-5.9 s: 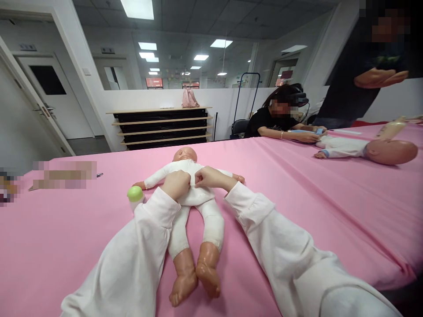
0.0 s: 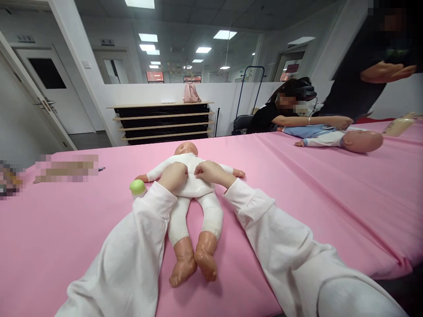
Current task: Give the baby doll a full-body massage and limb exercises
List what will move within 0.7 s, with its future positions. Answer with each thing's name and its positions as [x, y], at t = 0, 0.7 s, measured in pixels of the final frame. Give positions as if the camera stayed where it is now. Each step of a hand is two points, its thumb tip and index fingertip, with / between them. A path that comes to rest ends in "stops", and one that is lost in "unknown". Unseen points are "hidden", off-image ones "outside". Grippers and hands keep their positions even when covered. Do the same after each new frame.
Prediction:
left hand: [186, 172]/[186, 175] [180, 164]/[183, 161]
right hand: [197, 175]/[194, 173] [197, 166]/[195, 162]

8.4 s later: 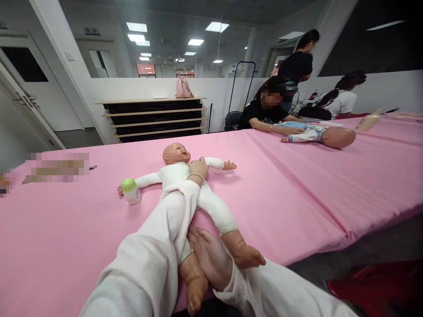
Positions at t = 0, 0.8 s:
left hand: [211, 163]/[206, 160] [184, 178]/[179, 171]
right hand: [194, 228]/[179, 224] [254, 263]/[234, 243]

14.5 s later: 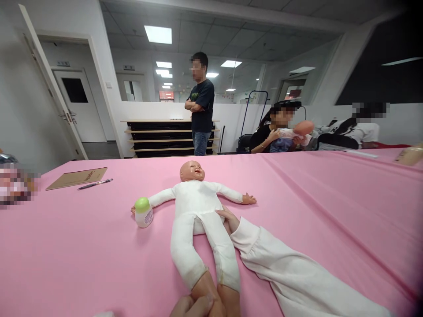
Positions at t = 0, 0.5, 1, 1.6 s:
small white bottle with green cap: [143, 212] [143, 212] [143, 212] [175, 228]

